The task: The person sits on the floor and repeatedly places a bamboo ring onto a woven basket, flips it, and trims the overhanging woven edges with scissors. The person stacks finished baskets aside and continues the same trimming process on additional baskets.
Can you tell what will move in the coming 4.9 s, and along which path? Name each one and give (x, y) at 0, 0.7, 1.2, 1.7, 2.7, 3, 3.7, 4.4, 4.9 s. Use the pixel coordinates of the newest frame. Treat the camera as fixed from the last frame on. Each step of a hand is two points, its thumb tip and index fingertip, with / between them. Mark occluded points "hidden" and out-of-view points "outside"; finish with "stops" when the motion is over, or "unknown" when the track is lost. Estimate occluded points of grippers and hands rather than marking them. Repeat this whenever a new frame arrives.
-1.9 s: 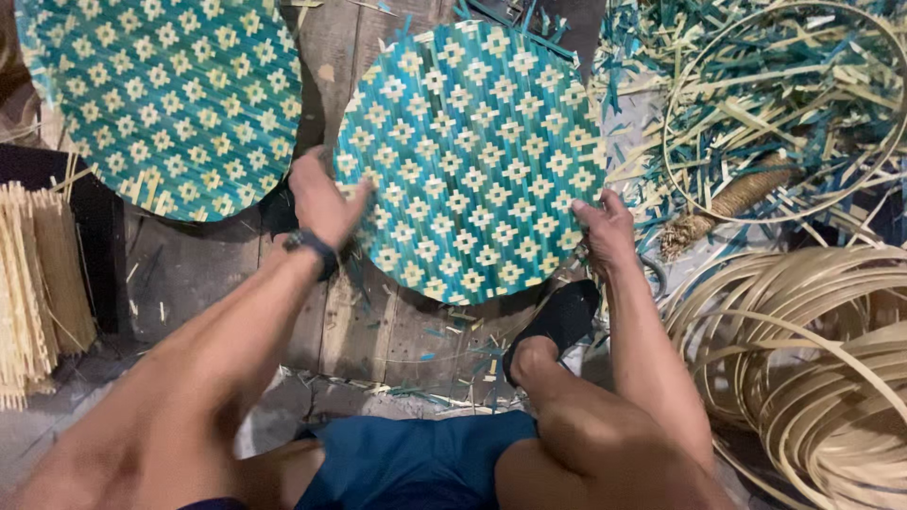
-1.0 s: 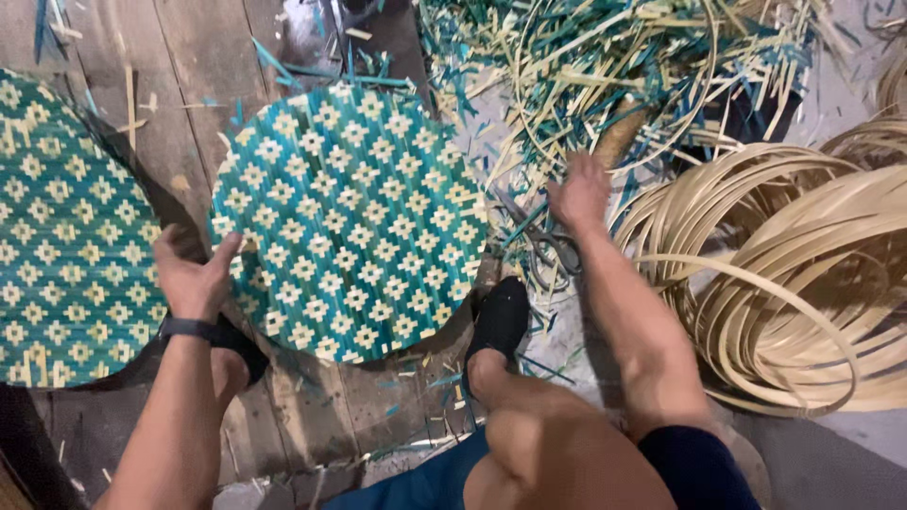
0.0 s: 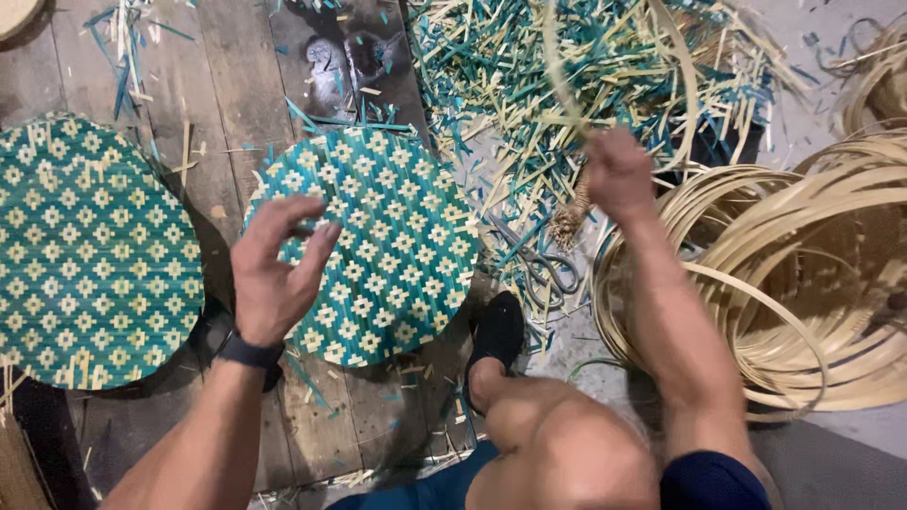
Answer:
thin bamboo ring: (621, 64) (460, 358) (451, 376) (452, 326) (369, 262) (342, 222) (373, 233) stops
left hand: (336, 223)/(323, 198) (299, 331)/(341, 350) (240, 336)/(311, 390) (267, 316)/(297, 349) (180, 240)/(186, 274) (156, 249)/(176, 283) (266, 263)/(256, 256) (272, 262)/(262, 260) (273, 257)/(263, 250)
right hand: (595, 151)/(589, 148) (326, 353)/(356, 303) (322, 361)/(335, 338) (334, 267)/(396, 248) (459, 163)/(487, 199) (469, 161)/(463, 196) (458, 217)/(453, 186) (459, 221)/(462, 211) (454, 220)/(459, 206)

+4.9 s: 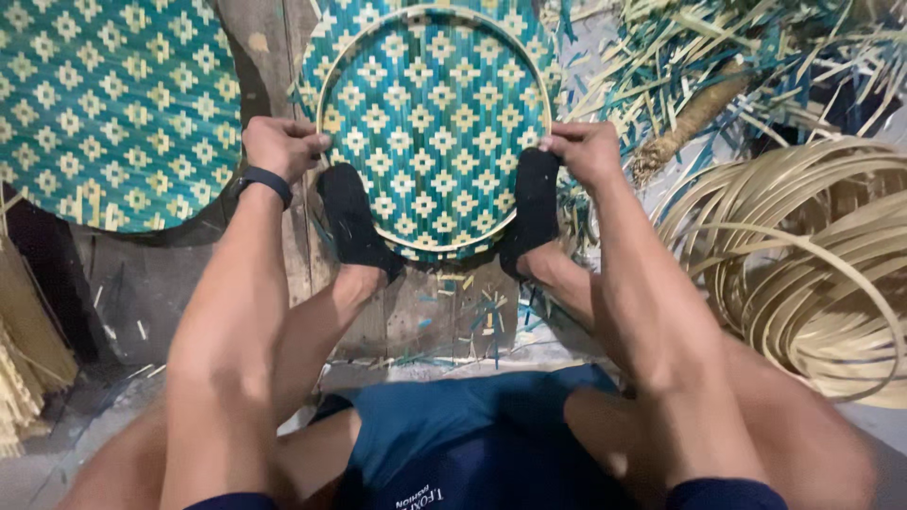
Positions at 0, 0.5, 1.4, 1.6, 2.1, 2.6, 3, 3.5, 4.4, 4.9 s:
teal patterned woven mat: (432, 120) (448, 79) (438, 118) (444, 128) (428, 138) (425, 149) (439, 153) (437, 125) (455, 123) (444, 140)
thin bamboo ring: (434, 127) (458, 107) (436, 143) (441, 147) (429, 153) (428, 156) (441, 155) (437, 125) (455, 128) (444, 143)
round wooden mold: hidden hidden hidden hidden hidden hidden hidden hidden (456, 121) (445, 138)
right hand: (541, 137)/(550, 121) (410, 219)/(405, 168) (521, 61)/(516, 90) (527, 66)/(518, 107) (416, 4)/(436, 31) (382, 28)/(433, 54) (436, 13)/(454, 4) (647, 176)/(661, 166) (609, 104)/(574, 106) (479, 140)/(480, 75)

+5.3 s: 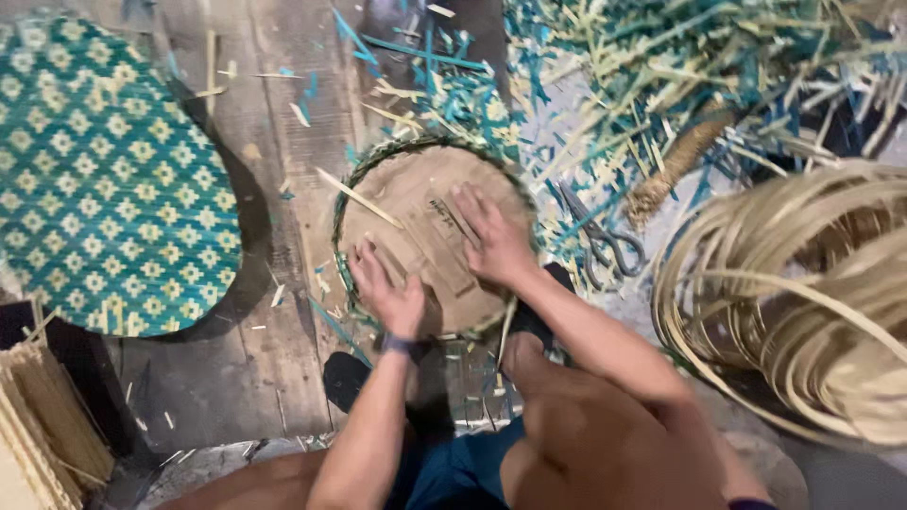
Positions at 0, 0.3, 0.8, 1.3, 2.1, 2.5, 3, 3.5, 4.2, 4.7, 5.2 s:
teal patterned woven mat: (432, 238) (439, 217) (469, 206) (443, 215) (424, 226) (412, 235) (430, 234) (433, 234) (427, 239) (421, 244) (412, 251)
thin bamboo ring: (432, 239) (439, 220) (469, 209) (443, 216) (424, 228) (412, 236) (430, 236) (433, 236) (427, 239) (421, 244) (412, 251)
round wooden mold: (434, 238) (439, 219) (469, 206) (445, 215) (424, 227) (412, 235) (430, 234) (433, 234) (427, 239) (423, 245) (413, 252)
large metal scissors: (598, 237) (598, 237) (598, 237) (591, 234) (578, 189) (505, 192) (546, 239) (544, 215) (535, 186) (528, 185) (509, 196)
left hand: (410, 274)/(363, 239) (418, 242)/(373, 207) (426, 224)/(395, 173) (503, 232)/(448, 187) (440, 293)/(461, 243) (420, 299)/(449, 269) (440, 302)/(469, 264) (437, 304)/(469, 262) (412, 307)/(454, 276) (452, 215)/(377, 204) (475, 221)/(394, 205)
right hand: (472, 247)/(459, 193) (479, 221)/(470, 166) (499, 222)/(514, 159) (592, 268)/(624, 248) (547, 217)/(548, 223) (491, 224)/(508, 235) (554, 260)/(578, 252) (554, 231)/(570, 218) (541, 204)/(562, 184) (536, 208)/(558, 184) (524, 213)/(539, 188)

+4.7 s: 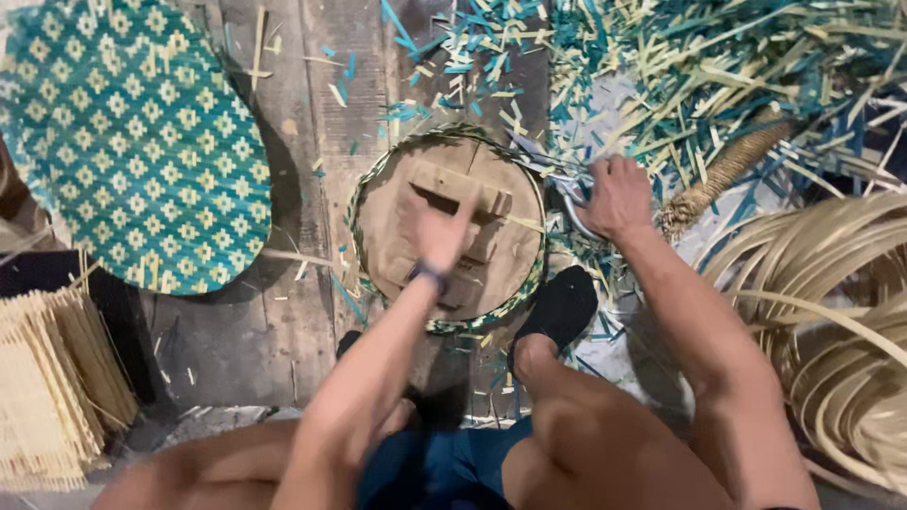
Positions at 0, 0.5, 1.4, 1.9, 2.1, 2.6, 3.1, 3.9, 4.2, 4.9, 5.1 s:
teal patterned woven mat: (448, 228) (438, 235) (436, 234) (433, 232) (429, 231) (431, 228) (435, 225) (435, 216) stops
thin bamboo ring: (448, 228) (438, 235) (436, 234) (433, 232) (429, 231) (431, 228) (435, 225) (435, 216) stops
round wooden mold: (449, 229) (440, 237) (436, 234) (434, 234) (430, 231) (431, 230) (435, 226) (435, 217) stops
large metal scissors: (564, 176) (542, 186) (522, 168) (516, 162) (525, 168) (529, 173) (534, 171) (535, 164) (570, 187) (539, 170) (557, 184)
left hand: (480, 200)/(407, 186) (505, 209)/(424, 188) (509, 253)/(448, 189) (501, 273)/(460, 195) (489, 277)/(462, 200) (468, 292)/(475, 214) (456, 271)/(485, 234) (466, 173)/(385, 185) (493, 188)/(406, 176) (514, 226)/(439, 167) (512, 237)/(446, 167)
right hand: (571, 200)/(595, 175) (556, 203)/(574, 179) (546, 184)/(564, 162) (538, 180)/(555, 151) (543, 179)/(557, 160) (546, 178)/(556, 156) (550, 182)/(563, 168) (553, 182)/(578, 163) (578, 195)/(596, 188) (562, 185)/(578, 170) (574, 194)/(584, 183)

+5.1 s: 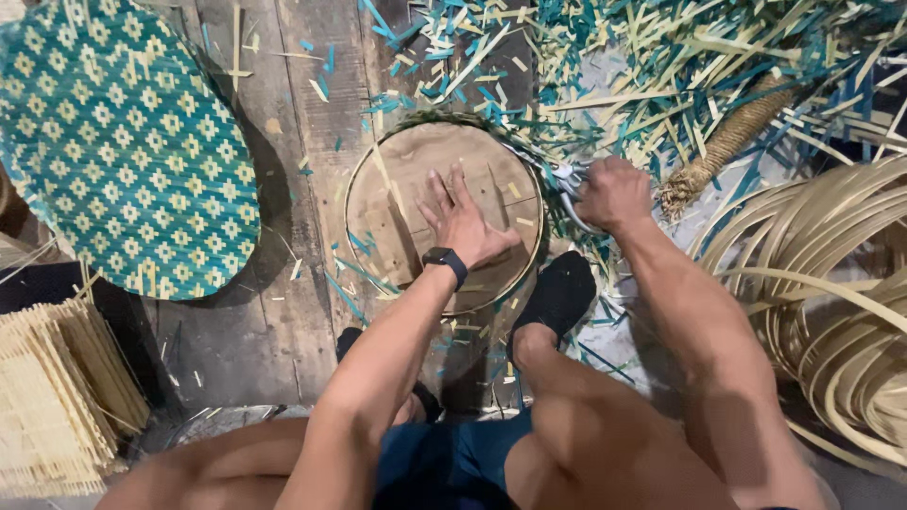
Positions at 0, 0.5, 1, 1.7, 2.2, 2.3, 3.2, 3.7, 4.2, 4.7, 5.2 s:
teal patterned woven mat: (444, 215) (444, 211) (442, 210) (444, 211) (447, 209) (448, 209) (465, 220) (465, 220) (446, 228) (458, 218) (456, 180)
thin bamboo ring: (444, 215) (444, 213) (442, 210) (444, 211) (447, 209) (448, 209) (465, 220) (464, 220) (446, 228) (458, 217) (456, 180)
round wooden mold: (444, 217) (443, 214) (442, 212) (444, 213) (446, 211) (448, 212) (464, 225) (462, 225) (445, 230) (461, 217) (456, 179)
large metal scissors: (563, 177) (564, 168) (568, 169) (567, 170) (567, 159) (557, 153) (647, 171) stops
left hand: (517, 234)/(447, 166) (514, 247)/(459, 166) (506, 264)/(470, 172) (487, 283)/(487, 190) (472, 289)/(500, 207) (473, 289)/(501, 206) (533, 151)/(518, 148) (490, 127)/(466, 127) (368, 176)/(358, 179) (376, 253)/(379, 266) (428, 278)/(425, 280)
right hand: (581, 187)/(592, 174) (582, 182)/(594, 169) (583, 182)/(600, 173) (571, 189)/(598, 166) (578, 179)/(601, 158) (568, 172)/(594, 151) (546, 240)/(553, 239) (566, 241)/(565, 238) (528, 262)/(546, 244) (551, 246)/(562, 229) (542, 233)/(551, 235)

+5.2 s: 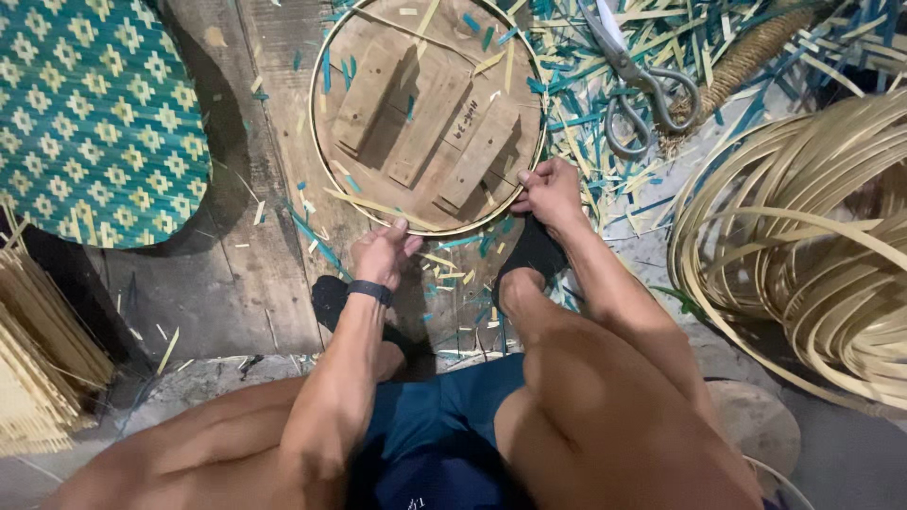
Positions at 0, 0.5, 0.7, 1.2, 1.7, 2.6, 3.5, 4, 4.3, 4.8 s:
teal patterned woven mat: (428, 111) (426, 130) (402, 122) (375, 115) (358, 109) outside hidden hidden hidden hidden
thin bamboo ring: (428, 111) (426, 130) (402, 122) (412, 136) (359, 109) outside hidden hidden hidden hidden
round wooden mold: (428, 112) (429, 129) (409, 122) (436, 140) (534, 173) (492, 154) hidden hidden hidden hidden
teal patterned woven mat: (82, 106) (82, 106) (82, 106) (82, 106) (82, 106) (75, 105) (400, 83) (424, 113) (436, 116) (402, 97)
left hand: (402, 224)/(399, 227) (344, 199)/(345, 196) (341, 197)/(325, 196) (371, 238)/(308, 191) (237, 137)/(270, 153) (258, 170)/(185, 137) (337, 239)/(364, 216) (304, 162)/(277, 146) (320, 168)/(315, 161) (228, 134)/(202, 128)
right hand: (521, 172)/(530, 174) (411, 167)/(437, 120) (401, 74)/(431, 69) (447, 138)/(424, 114) (611, 198)/(583, 154) (570, 184)/(530, 145) (589, 142)/(543, 143) (544, 148)/(550, 129) (561, 145)/(579, 122) outside

